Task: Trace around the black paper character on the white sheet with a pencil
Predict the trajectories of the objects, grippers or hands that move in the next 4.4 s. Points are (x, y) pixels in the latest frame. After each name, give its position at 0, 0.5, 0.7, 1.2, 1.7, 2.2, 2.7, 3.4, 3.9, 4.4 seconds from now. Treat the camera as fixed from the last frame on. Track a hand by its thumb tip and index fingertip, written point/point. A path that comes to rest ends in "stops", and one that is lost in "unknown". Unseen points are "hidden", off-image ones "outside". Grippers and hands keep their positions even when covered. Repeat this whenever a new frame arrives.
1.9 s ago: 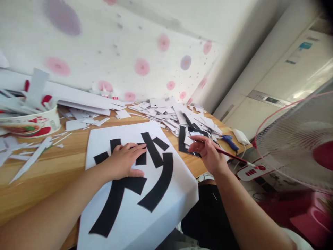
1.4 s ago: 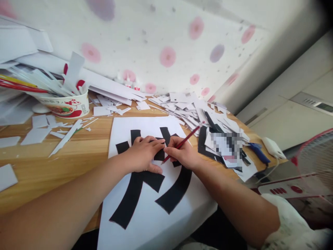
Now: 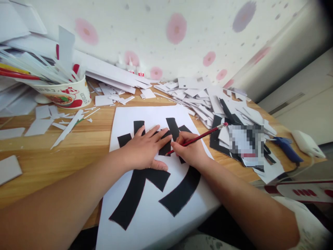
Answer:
red pencil: (197, 138) (199, 136) (198, 136) (190, 140) (190, 140) (188, 133) (189, 131) (189, 129) stops
right hand: (172, 144)/(182, 149) (179, 143)/(186, 147) (178, 143)/(185, 146) (166, 145)/(176, 148) (164, 146)/(176, 149) (163, 141)/(175, 144) (166, 136)/(175, 141) (166, 132)/(175, 137) (166, 129)/(174, 135) (166, 127)/(174, 133)

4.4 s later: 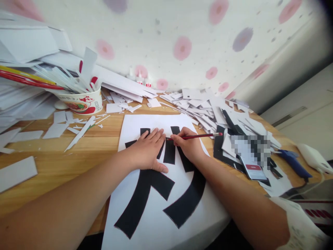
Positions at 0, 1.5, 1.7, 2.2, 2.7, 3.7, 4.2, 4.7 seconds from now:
red pencil: (195, 136) (193, 134) (194, 134) (198, 133) (199, 132) (203, 196) stops
left hand: (167, 172)/(165, 135) (167, 166)/(165, 136) (168, 165)/(165, 137) stops
right hand: (172, 136)/(179, 141) (172, 134)/(177, 138) (173, 133)/(179, 138) (178, 134)/(184, 139) (183, 134)/(189, 137) (189, 180)/(181, 172) (189, 181)/(180, 174) (190, 182)/(182, 175)

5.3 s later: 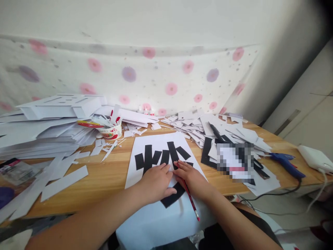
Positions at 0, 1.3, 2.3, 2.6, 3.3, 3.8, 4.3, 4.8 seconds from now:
red pencil: (188, 192) (181, 136) (180, 135) (179, 134) (181, 134) stops
left hand: (174, 190)/(172, 173) (173, 173)/(170, 156) stops
right hand: (177, 177)/(172, 175) (171, 141)/(175, 143) (171, 141)/(174, 142) (171, 140)/(174, 142) (170, 138)/(173, 140) stops

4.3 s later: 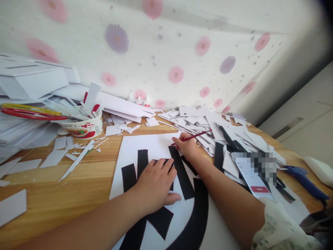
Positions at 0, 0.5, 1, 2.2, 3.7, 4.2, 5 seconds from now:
right hand: (173, 138)/(181, 143) (172, 140)/(179, 143) (178, 139)/(182, 143) (181, 139)/(184, 141) (183, 141)/(185, 142) (182, 144)/(185, 144) (182, 146)/(186, 146)

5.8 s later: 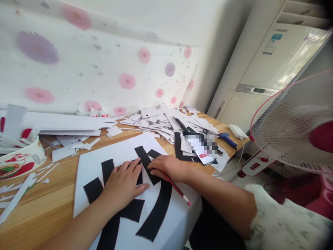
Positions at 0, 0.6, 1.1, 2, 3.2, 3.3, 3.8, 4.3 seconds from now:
red pencil: (174, 185) (176, 203) (170, 197) (172, 196) (173, 198) (171, 199) (172, 203) (174, 208)
left hand: (146, 182)/(143, 167) (145, 178)/(144, 166) (112, 242)/(104, 209) outside/(109, 217) outside/(113, 216) outside/(111, 216) unknown
right hand: (152, 173)/(148, 172) (159, 187)/(154, 182) (160, 188)/(155, 185) stops

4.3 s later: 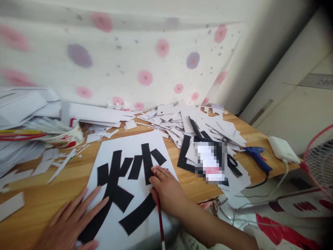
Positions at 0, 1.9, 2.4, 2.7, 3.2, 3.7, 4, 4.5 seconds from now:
red pencil: (159, 212) (161, 205) (162, 207) (167, 208) (174, 201) (175, 201) (176, 192) (149, 140)
right hand: (153, 189)/(150, 182) (155, 189)/(150, 185) (154, 190)/(150, 184) (158, 187)/(153, 180) (163, 183)/(157, 178) (163, 183)/(156, 179) (159, 179)/(155, 175) (129, 147)/(135, 147)

